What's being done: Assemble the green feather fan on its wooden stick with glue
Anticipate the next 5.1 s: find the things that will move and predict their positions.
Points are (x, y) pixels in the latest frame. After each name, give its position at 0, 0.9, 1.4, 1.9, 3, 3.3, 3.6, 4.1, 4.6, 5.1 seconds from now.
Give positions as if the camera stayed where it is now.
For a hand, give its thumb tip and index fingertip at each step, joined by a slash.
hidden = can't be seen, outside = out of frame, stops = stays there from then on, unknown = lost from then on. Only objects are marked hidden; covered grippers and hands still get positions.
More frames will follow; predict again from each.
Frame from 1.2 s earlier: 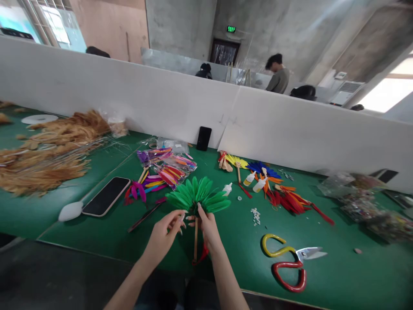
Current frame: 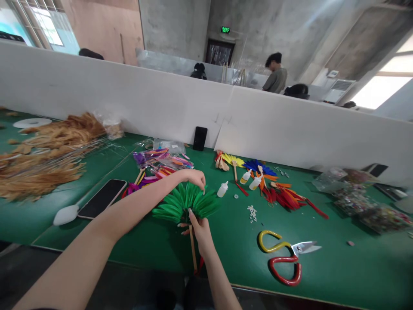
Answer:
green feather fan with wooden stick: (188, 207) (185, 209) (185, 209) (186, 209) (188, 209) (187, 209) (189, 209) (186, 211) stops
left hand: (204, 192)/(203, 192) (207, 193)/(210, 192) (197, 182)/(196, 183) (195, 184)/(194, 184) (192, 182)/(189, 183) (189, 173)/(188, 176) (175, 155)/(174, 158) (193, 187)/(194, 182) (206, 194)/(206, 196) (209, 195)/(209, 197)
right hand: (190, 211)/(186, 213) (185, 215)/(182, 216) (185, 215)/(183, 216) (185, 216)/(183, 217) (187, 216)/(184, 217) (188, 217)/(185, 218) (189, 216)/(187, 214) (185, 218)/(183, 217) stops

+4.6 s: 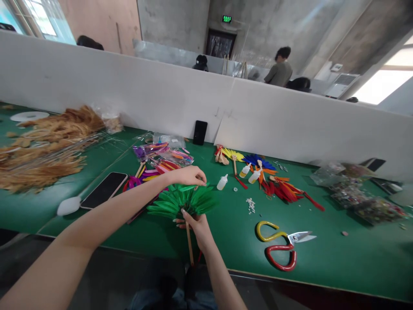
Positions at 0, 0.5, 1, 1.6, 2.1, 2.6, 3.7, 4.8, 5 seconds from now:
left hand: (206, 186)/(205, 188) (208, 186)/(209, 189) (208, 187)/(208, 189) (207, 167)/(208, 168) (208, 181)/(209, 182) (207, 181)/(208, 182) (206, 187)/(209, 184) (199, 173)/(199, 175) (197, 165)/(198, 168)
right hand: (183, 211)/(185, 204) (184, 210)/(185, 204) (183, 213)/(185, 206) (181, 218)/(183, 208) (182, 219)/(182, 208) (184, 213)/(184, 210) (184, 214)/(184, 208) (183, 217)/(183, 210) (182, 220)/(181, 213)

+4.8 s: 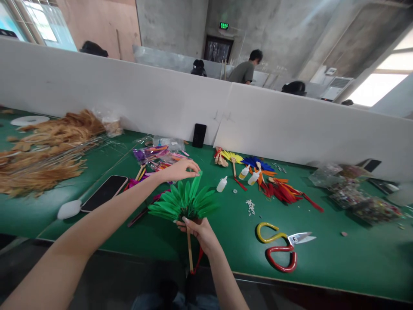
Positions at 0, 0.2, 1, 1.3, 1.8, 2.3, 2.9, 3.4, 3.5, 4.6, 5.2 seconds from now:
green feather fan with wooden stick: (185, 207) (185, 207) (186, 206) (187, 205) (186, 206) (185, 207) (184, 207) (183, 208) (183, 208) (189, 198) (190, 194)
left hand: (199, 175)/(200, 178) (198, 168)/(199, 170) (199, 178)/(200, 180) (198, 180)/(199, 182) (199, 182)/(198, 184) (199, 186)/(198, 187) (200, 179)/(202, 180) (203, 186)/(198, 187) (203, 186)/(198, 187) (160, 203)/(144, 192) (178, 206)/(171, 200)
right hand: (184, 219)/(184, 212) (183, 222)/(182, 215) (184, 221)/(183, 214) (184, 222)/(184, 214) (184, 219)/(183, 212) (185, 214)/(184, 210) (185, 214)/(185, 210) (183, 216)/(184, 211) (183, 215)/(183, 213) (190, 207)/(188, 211) unknown

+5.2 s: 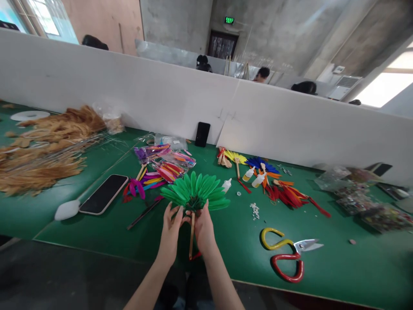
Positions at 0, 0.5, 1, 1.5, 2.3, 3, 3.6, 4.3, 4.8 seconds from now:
left hand: (180, 210)/(172, 202) (187, 202)/(195, 201) (190, 201)/(196, 205) (192, 202)/(194, 206) (189, 206)/(187, 218) (187, 204)/(183, 218) (189, 206)/(185, 219) stops

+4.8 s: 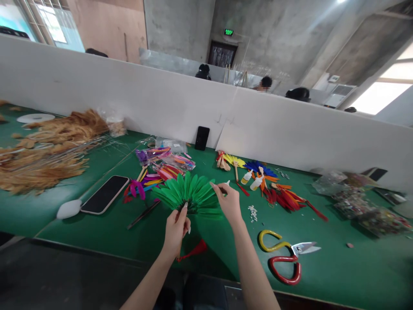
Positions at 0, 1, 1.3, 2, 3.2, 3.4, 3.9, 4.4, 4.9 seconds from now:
green feather fan with wooden stick: (188, 198) (188, 198) (188, 199) (186, 200) (193, 202) (193, 202) (193, 206) (197, 203) (197, 201)
left hand: (189, 207)/(183, 221) (188, 207)/(190, 224) (189, 208)/(192, 223) (188, 207)/(192, 222) (188, 206)/(201, 224) (187, 205)/(201, 225) (190, 207)/(194, 230) (199, 202)/(197, 211) (197, 201)/(204, 218)
right hand: (214, 185)/(214, 193) (216, 186)/(215, 194) (216, 185)/(215, 194) (239, 191)/(228, 194) (238, 226)/(228, 226) (239, 227)/(230, 226) (238, 232)/(232, 228) (212, 248)/(205, 255) (200, 240)/(196, 260)

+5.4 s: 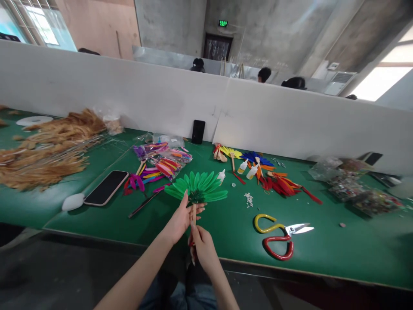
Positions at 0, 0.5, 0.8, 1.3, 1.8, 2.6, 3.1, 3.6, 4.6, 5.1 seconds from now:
small white glue bottle: (221, 177) (221, 177) (221, 177) (221, 177) (230, 174) (208, 195) (210, 195) (213, 190) (217, 180) (215, 182)
left hand: (188, 193)/(200, 201) (163, 210)/(164, 215) (176, 205)/(176, 210) (191, 186)/(189, 196) (188, 200)/(186, 205) (183, 203)/(184, 205) (183, 205)/(185, 209) (183, 203)/(184, 209) (183, 202)/(179, 211) (183, 205)/(180, 206)
right hand: (192, 222)/(190, 240) (191, 221)/(198, 240) (228, 198)/(225, 207) (224, 178)/(229, 170) (228, 175)/(230, 170) (208, 192)/(205, 191) (211, 192)/(212, 194) (208, 186)/(212, 193) (216, 175)/(213, 177) (213, 179)/(212, 180)

